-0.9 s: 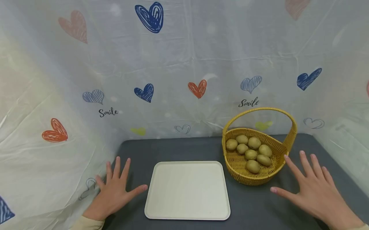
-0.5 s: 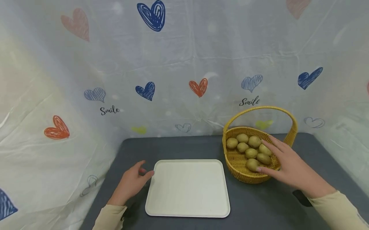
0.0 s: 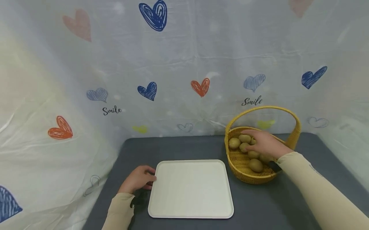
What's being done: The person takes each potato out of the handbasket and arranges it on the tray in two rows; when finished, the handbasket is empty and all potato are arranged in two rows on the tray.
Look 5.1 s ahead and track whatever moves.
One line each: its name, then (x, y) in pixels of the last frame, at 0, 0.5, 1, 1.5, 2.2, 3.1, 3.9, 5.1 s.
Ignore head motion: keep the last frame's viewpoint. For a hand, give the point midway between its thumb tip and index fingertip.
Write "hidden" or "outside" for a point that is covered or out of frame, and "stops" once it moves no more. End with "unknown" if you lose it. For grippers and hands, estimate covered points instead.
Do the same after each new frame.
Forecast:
potato: (234, 143) (234, 143) (234, 143) (234, 145) (239, 152) (171, 167) (168, 170) (169, 172)
right hand: (241, 140) (232, 141) (232, 143) (230, 144) (237, 153) (169, 168) (167, 171) (179, 167)

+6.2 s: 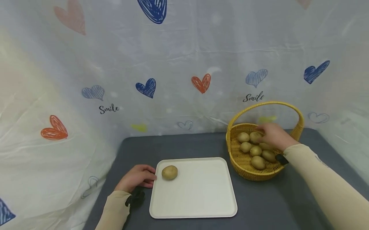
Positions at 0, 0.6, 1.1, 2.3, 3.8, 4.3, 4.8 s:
potato: (256, 137) (255, 137) (255, 138) (221, 156) (188, 170) stops
right hand: (254, 134) (253, 136) (253, 138) (220, 156) (188, 169) stops

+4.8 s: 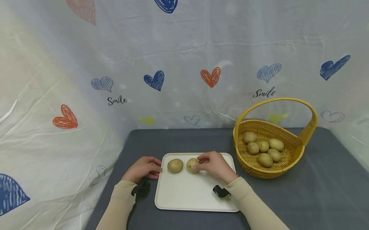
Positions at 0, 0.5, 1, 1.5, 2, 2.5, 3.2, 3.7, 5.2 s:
potato: (250, 137) (250, 137) (250, 137) (250, 137) (250, 137) (250, 138) (252, 135) (235, 156) (209, 165)
right hand: (194, 164) (194, 164) (202, 163) (240, 144) (247, 133) (247, 136) (248, 134) (233, 154) (207, 164)

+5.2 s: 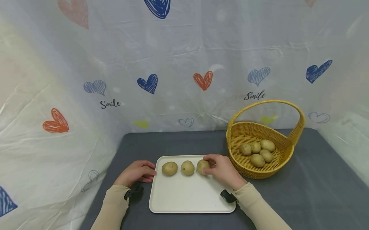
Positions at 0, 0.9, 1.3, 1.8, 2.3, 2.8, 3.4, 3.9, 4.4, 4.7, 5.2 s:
right hand: (201, 166) (203, 166) (203, 165) (204, 165) (204, 164) (232, 154) (271, 145) (269, 144) (266, 143) stops

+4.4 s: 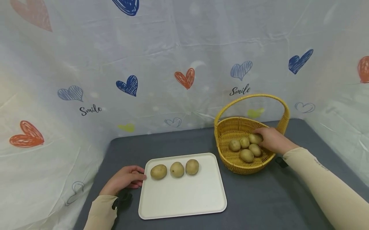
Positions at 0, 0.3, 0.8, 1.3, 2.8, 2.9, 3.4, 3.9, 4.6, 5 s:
potato: (255, 139) (256, 138) (257, 137) (232, 149) (206, 165) (206, 165) (206, 165) (206, 164) stops
right hand: (254, 138) (254, 138) (254, 136) (231, 149) (208, 165) (207, 165) (207, 165) (207, 164) (232, 155) (255, 147)

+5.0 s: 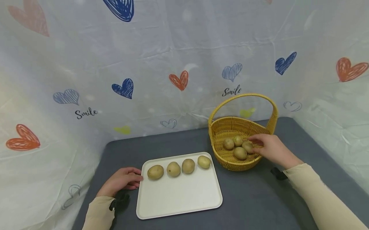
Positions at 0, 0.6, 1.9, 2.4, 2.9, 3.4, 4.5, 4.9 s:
potato: (248, 147) (248, 148) (210, 154) (167, 178) (152, 191) stops
right hand: (247, 144) (245, 147) (207, 156) (164, 181) (148, 193) (147, 194) (147, 191) (177, 175)

